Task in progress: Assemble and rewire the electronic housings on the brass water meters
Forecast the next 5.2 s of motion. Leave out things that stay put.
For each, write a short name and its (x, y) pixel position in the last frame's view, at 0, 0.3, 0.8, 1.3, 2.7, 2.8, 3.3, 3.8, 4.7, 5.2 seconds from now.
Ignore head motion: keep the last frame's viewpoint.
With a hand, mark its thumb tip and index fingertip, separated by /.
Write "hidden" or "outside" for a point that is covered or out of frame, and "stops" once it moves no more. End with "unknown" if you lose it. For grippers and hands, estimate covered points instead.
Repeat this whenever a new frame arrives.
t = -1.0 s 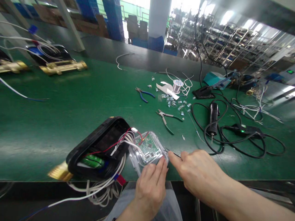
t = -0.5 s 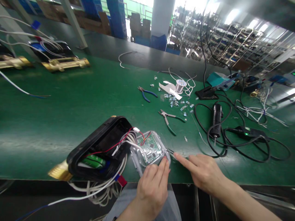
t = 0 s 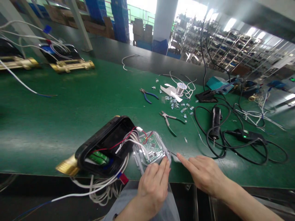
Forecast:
clear cover with circuit board: (151, 152) (152, 151) (154, 155) (146, 162) (147, 165) (148, 167) (145, 185) (137, 216) outside hidden
white rubber gasket: (151, 153) (151, 152) (152, 155) (146, 160) (147, 162) (148, 163) (145, 165) (142, 158) (137, 167) (144, 164)
black tweezers: (178, 157) (182, 153) (185, 161) (180, 170) (181, 171) (194, 163) (215, 181) stops
left hand: (168, 171)/(171, 162) (167, 172)/(170, 163) (162, 179)/(170, 171) (160, 185)/(161, 177) (152, 187)/(156, 187) (149, 187)/(154, 188) (134, 189)/(140, 192) (112, 176)/(119, 182) (141, 179)/(142, 176) (142, 168)/(147, 172)
right hand: (191, 166)/(178, 155) (187, 154)/(177, 152) (188, 160)/(178, 159) (180, 171)/(182, 180) (185, 171)/(188, 183) (194, 163)/(196, 173) (175, 161)/(167, 150) (152, 173)/(135, 169) (166, 177)/(141, 160) (149, 172)/(139, 151)

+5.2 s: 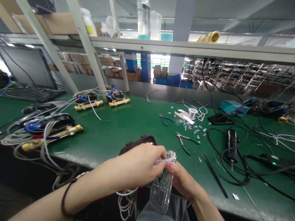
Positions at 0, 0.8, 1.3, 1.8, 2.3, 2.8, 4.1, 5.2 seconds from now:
black meter housing with brass pipe: (137, 144) (137, 144) (137, 144) (137, 144) (137, 144) (137, 144) (150, 156) (154, 157)
clear cover with circuit board: (163, 182) (170, 184) (162, 181) (162, 190) stops
white rubber gasket: (164, 160) (150, 148) (143, 152) (141, 163) (141, 165) (147, 166) (153, 157) (154, 159)
left hand: (162, 161)/(166, 166) (145, 129)/(146, 136) (144, 141)/(146, 147) (138, 152)/(144, 157) (138, 169)/(142, 170) (131, 165)/(132, 163) (137, 146)/(145, 142) (142, 149)/(139, 149)
right hand: (167, 166)/(160, 156) (179, 164)/(164, 156) (170, 163)/(162, 159) (169, 163)/(170, 154) (156, 150)/(156, 143) (161, 150)/(162, 155) (166, 139)/(167, 143) (168, 145)/(168, 144)

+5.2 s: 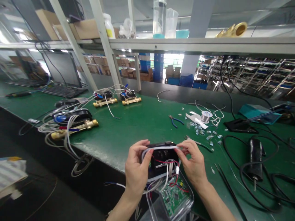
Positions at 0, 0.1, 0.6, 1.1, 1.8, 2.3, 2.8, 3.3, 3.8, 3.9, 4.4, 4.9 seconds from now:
black meter housing with brass pipe: (162, 161) (162, 161) (161, 161) (159, 161) (155, 159) (155, 158) (156, 153) (168, 158) (187, 164) (181, 165) (173, 167) (167, 168)
white rubber gasket: (161, 163) (162, 162) (163, 163) (162, 162) (163, 159) (167, 158) (156, 156) (159, 160) (173, 166) (171, 167) (169, 168) (168, 168)
left hand: (150, 150)/(146, 150) (149, 149)/(146, 150) (147, 151)/(146, 152) (151, 148)/(153, 145) (146, 169)/(146, 156) (146, 171)/(145, 159) (140, 159)/(142, 154) (146, 164)/(144, 163) (155, 153)/(152, 143) (157, 150)/(157, 146) (155, 148)/(155, 150) (154, 148)/(155, 149)
right hand: (177, 149)/(177, 148) (176, 149)/(177, 147) (176, 147)/(177, 147) (176, 147)/(180, 149) (177, 160)/(179, 157) (182, 165)/(184, 160) (172, 162)/(174, 167) (179, 164)/(180, 164) (194, 164)/(189, 158) (193, 162)/(187, 159) (189, 159)/(186, 155) (188, 158)/(188, 153)

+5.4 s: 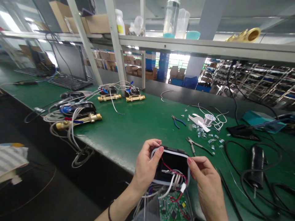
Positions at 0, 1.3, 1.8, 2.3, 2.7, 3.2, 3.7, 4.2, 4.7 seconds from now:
black meter housing with brass pipe: (170, 167) (174, 151) (185, 156) (172, 161) (170, 158) (170, 161) (170, 158) (170, 151) (169, 151)
clear cover with circuit board: (170, 206) (163, 170) (161, 153) (162, 193) (164, 200) (171, 206) (174, 197) (175, 188) (177, 189)
white rubber gasket: (170, 168) (175, 154) (187, 157) (172, 162) (170, 160) (171, 162) (171, 159) (170, 152) (170, 152)
left hand: (162, 147)/(159, 147) (154, 164)/(151, 160) (155, 146)/(154, 146) (143, 191)/(144, 194) (148, 176)/(149, 176) (149, 194)/(154, 192) (162, 172)/(153, 150) (166, 165)/(155, 146) (158, 205)/(166, 198)
right hand: (189, 160)/(189, 161) (195, 162)/(192, 169) (188, 169)/(189, 168) (182, 179)/(183, 165) (182, 177)/(182, 163) (181, 178)/(182, 163) (181, 173)/(180, 155) (181, 164)/(181, 153) (229, 182)/(225, 178)

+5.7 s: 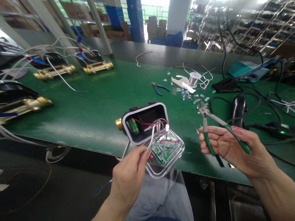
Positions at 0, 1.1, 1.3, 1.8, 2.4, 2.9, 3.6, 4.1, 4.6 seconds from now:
black tweezers: (218, 159) (218, 159) (218, 159) (218, 159) (218, 159) (218, 159) (210, 143) (206, 136) (247, 152)
green-handled cutters: (218, 128) (158, 147) (154, 146) (146, 147) (146, 148) (198, 167) (184, 115) (182, 118) (182, 118)
left hand: (149, 154)/(149, 151) (146, 153)/(147, 151) (146, 154)/(148, 152) (144, 154)/(147, 153) (141, 154)/(144, 152) (142, 155)/(142, 151) (146, 153)/(144, 151) (146, 157)/(144, 150) (152, 168)/(152, 160)
right hand: (225, 129)/(200, 131) (175, 163)/(169, 156) (170, 164)/(165, 154) (157, 158)/(162, 153) (162, 153)/(165, 151) (213, 176)/(196, 151) (183, 120)/(189, 112) (213, 143)/(214, 146) (237, 148)/(237, 142)

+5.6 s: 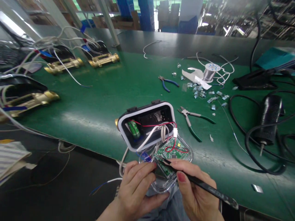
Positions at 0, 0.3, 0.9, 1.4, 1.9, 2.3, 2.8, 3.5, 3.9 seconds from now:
black tweezers: (198, 182) (195, 186) (190, 189) (191, 187) (195, 193) (191, 190) (190, 189) (181, 203) (198, 203)
right hand: (179, 175)/(172, 168) (177, 175)/(170, 170) (175, 175)/(167, 172) (175, 174)/(167, 169) (177, 176)/(169, 173) (173, 176)/(166, 172) (172, 174)/(165, 170) (167, 191)/(159, 182) (178, 185)/(169, 179)

